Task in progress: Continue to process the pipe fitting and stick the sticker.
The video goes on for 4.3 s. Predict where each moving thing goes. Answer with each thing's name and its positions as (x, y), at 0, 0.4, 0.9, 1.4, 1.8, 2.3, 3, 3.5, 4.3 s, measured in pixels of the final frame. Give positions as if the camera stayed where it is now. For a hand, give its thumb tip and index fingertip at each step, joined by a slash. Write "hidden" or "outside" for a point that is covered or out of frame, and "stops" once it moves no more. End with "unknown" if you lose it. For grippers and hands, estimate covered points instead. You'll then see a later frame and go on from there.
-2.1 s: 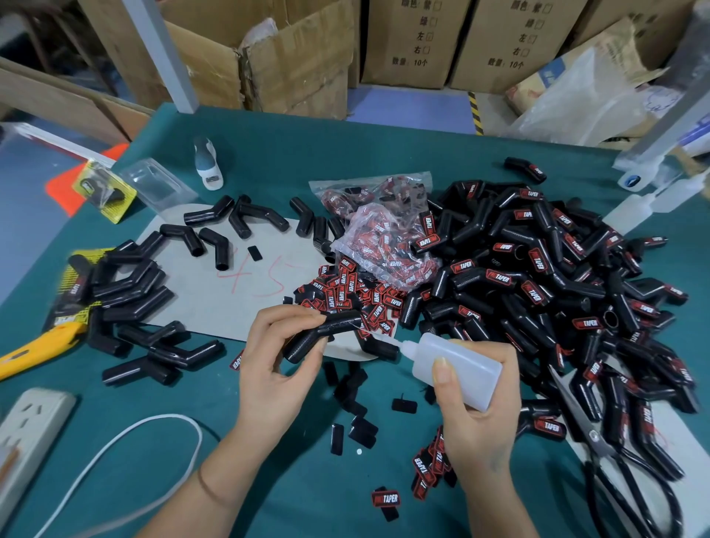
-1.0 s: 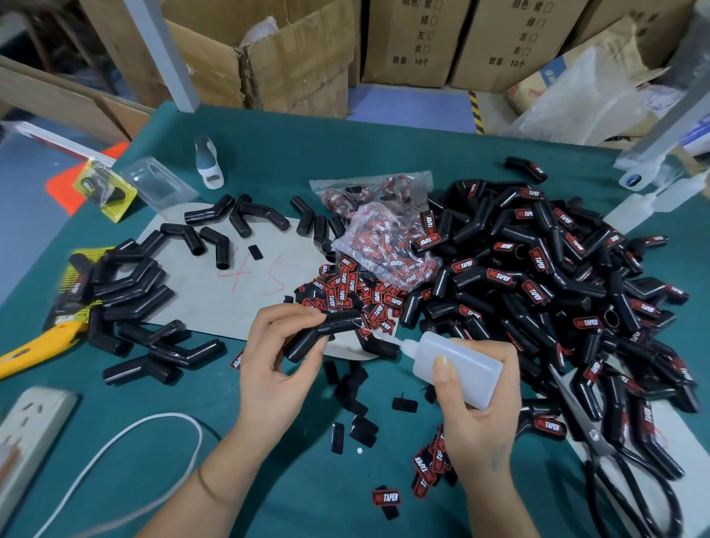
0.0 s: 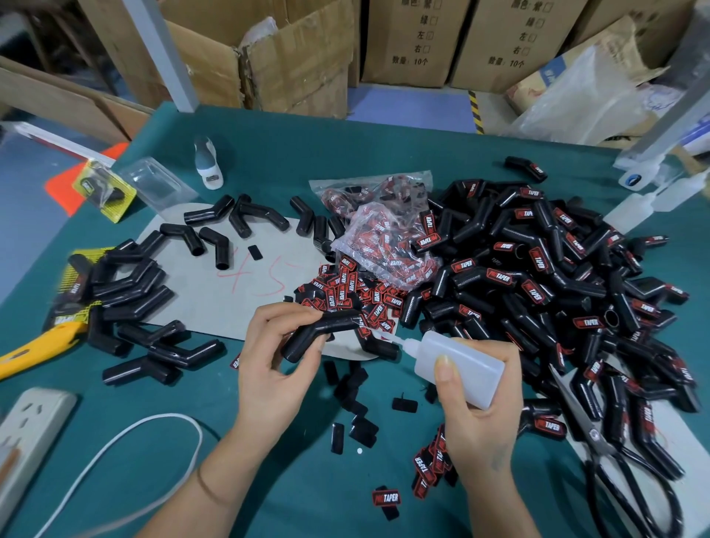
white glue bottle: (458, 368) (457, 369) (458, 369) (453, 371) (448, 372) (451, 370) (449, 373) (445, 375) (441, 376)
right hand: (443, 360)/(462, 347) (442, 359)/(461, 347) (443, 359)/(463, 346) (438, 360)/(458, 347) (433, 363)/(453, 349) (437, 360)/(456, 346) (432, 364)/(451, 349) (429, 365)/(450, 349) (422, 370)/(445, 353)

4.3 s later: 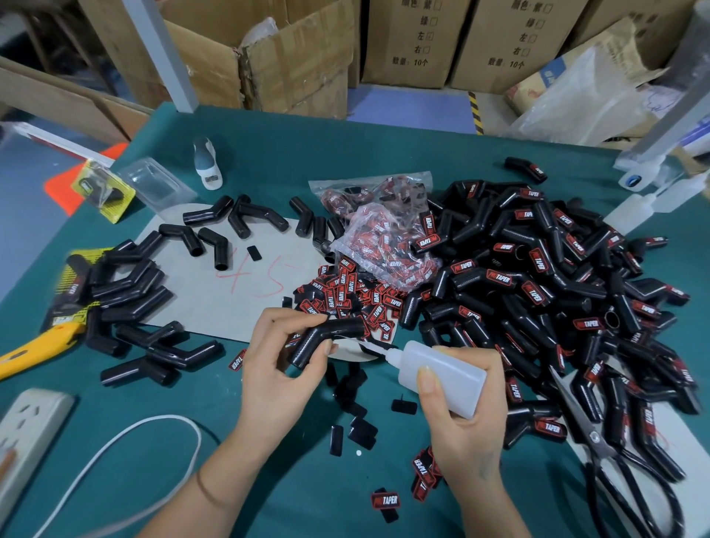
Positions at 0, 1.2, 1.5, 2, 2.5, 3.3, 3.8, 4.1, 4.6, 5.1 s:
white glue bottle: (440, 378) (446, 377) (451, 374) stops
right hand: (422, 371)/(444, 355) (429, 367)/(451, 353) (433, 367)/(454, 350) (434, 370)/(456, 351) (432, 367)/(453, 350) (438, 364)/(458, 347) stops

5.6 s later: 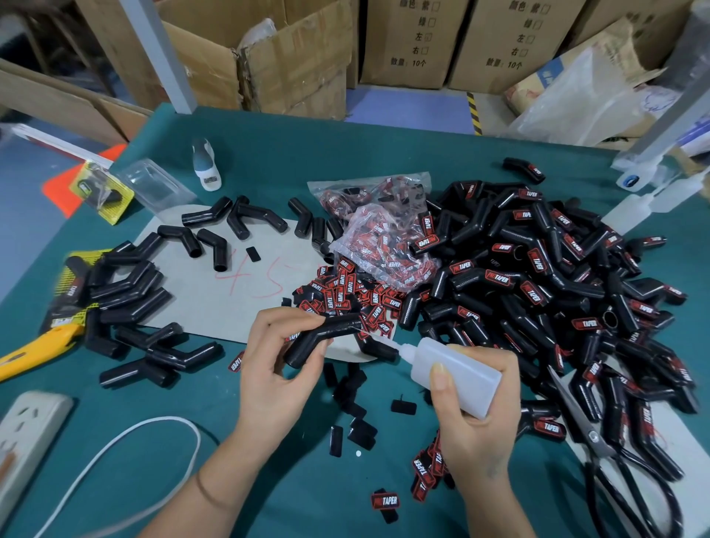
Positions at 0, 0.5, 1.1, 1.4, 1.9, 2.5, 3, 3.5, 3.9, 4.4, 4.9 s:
black elbow pipe fitting: (319, 332) (321, 335) (321, 333) (324, 334) (308, 316) (306, 316) (312, 316) (305, 312) (330, 325) (343, 337) (337, 332)
white glue bottle: (454, 376) (449, 378) (450, 376) (450, 377) (461, 334) (407, 344) stops
left hand: (321, 339)/(318, 322) (323, 338)/(322, 322) (323, 339)/(322, 320) (323, 340)/(323, 320) (312, 329)/(311, 304) (312, 324)/(300, 294) (314, 323)/(304, 294) (304, 315)/(295, 288) (329, 331)/(324, 299) (343, 343)/(343, 310) (337, 338)/(342, 308)
right hand: (437, 366)/(460, 347) (432, 368)/(455, 350) (432, 369)/(455, 349) (430, 371)/(453, 352) (451, 330)/(462, 329) (401, 351)/(417, 348) (422, 362)/(440, 344) (378, 391)/(378, 383) (432, 422)/(431, 417) (432, 440)/(440, 435) (461, 455)/(445, 440)

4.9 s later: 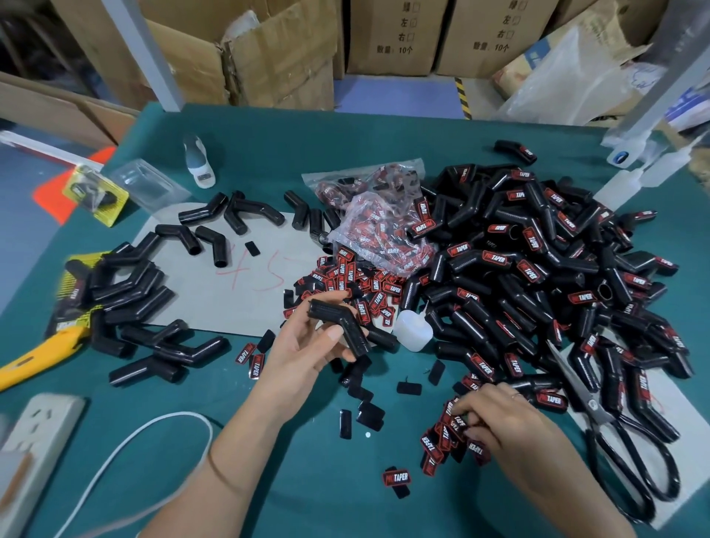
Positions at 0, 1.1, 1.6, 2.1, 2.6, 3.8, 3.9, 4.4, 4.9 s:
black elbow pipe fitting: (342, 318) (333, 313) (336, 314) (325, 310) (331, 319) (335, 323) stops
red and black logo sticker: (457, 420) (373, 382) (365, 368) (354, 347) (363, 338) (350, 347) stops
left hand: (341, 324)/(345, 295) (331, 319)/(334, 289) (336, 321)/(338, 290) (321, 318)/(327, 285) (329, 321)/(331, 288) (331, 323)/(338, 294) (333, 325)/(339, 295) (333, 323)/(339, 294) (339, 329)/(342, 294)
right hand: (467, 431)/(451, 417) (376, 386)/(381, 375) (393, 388)/(375, 377) (361, 349)/(370, 348) (370, 344)/(370, 343) (360, 348)/(361, 352) stops

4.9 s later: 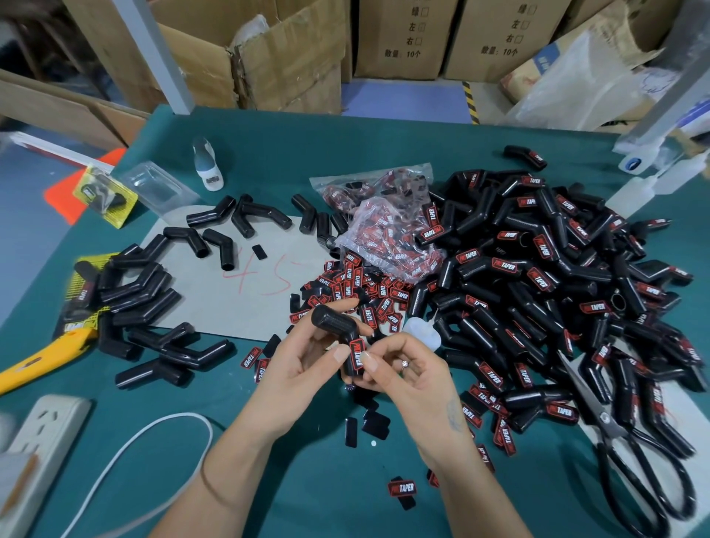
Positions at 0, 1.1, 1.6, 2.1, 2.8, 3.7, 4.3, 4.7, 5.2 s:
black elbow pipe fitting: (344, 331) (327, 324) (341, 337) (339, 347) (340, 339) (334, 329) (338, 335) (343, 342) (342, 341)
red and black logo sticker: (357, 355) (349, 335) (363, 348) (360, 356) (360, 349) (353, 333) (360, 341) (364, 349) (365, 349)
left hand: (347, 337)/(350, 300) (345, 332)/(329, 290) (356, 344)/(344, 304) (353, 348)/(347, 317) (353, 347)/(351, 318) (350, 334)/(347, 314) (354, 342)/(352, 318) (357, 349)/(354, 322) (351, 347)/(355, 326)
right hand: (366, 356)/(367, 361) (359, 358)/(355, 344) (363, 357)/(362, 345) (363, 363)/(362, 354) (360, 356)/(359, 347) (355, 350)/(352, 333) (364, 348)/(360, 343) stops

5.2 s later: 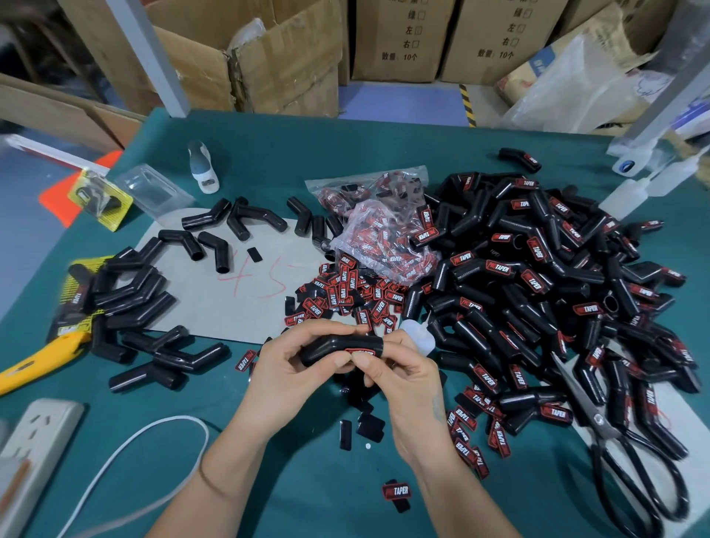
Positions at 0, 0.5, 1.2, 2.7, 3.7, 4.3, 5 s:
black elbow pipe fitting: (336, 344) (336, 344) (334, 345) (329, 345) (326, 349) (324, 351) (322, 354)
right hand: (355, 351)/(350, 349) (356, 351)/(350, 349) (361, 353)/(349, 357) (357, 350)/(343, 358) (368, 347)/(356, 372) (364, 349)/(356, 375) (367, 344)/(360, 367)

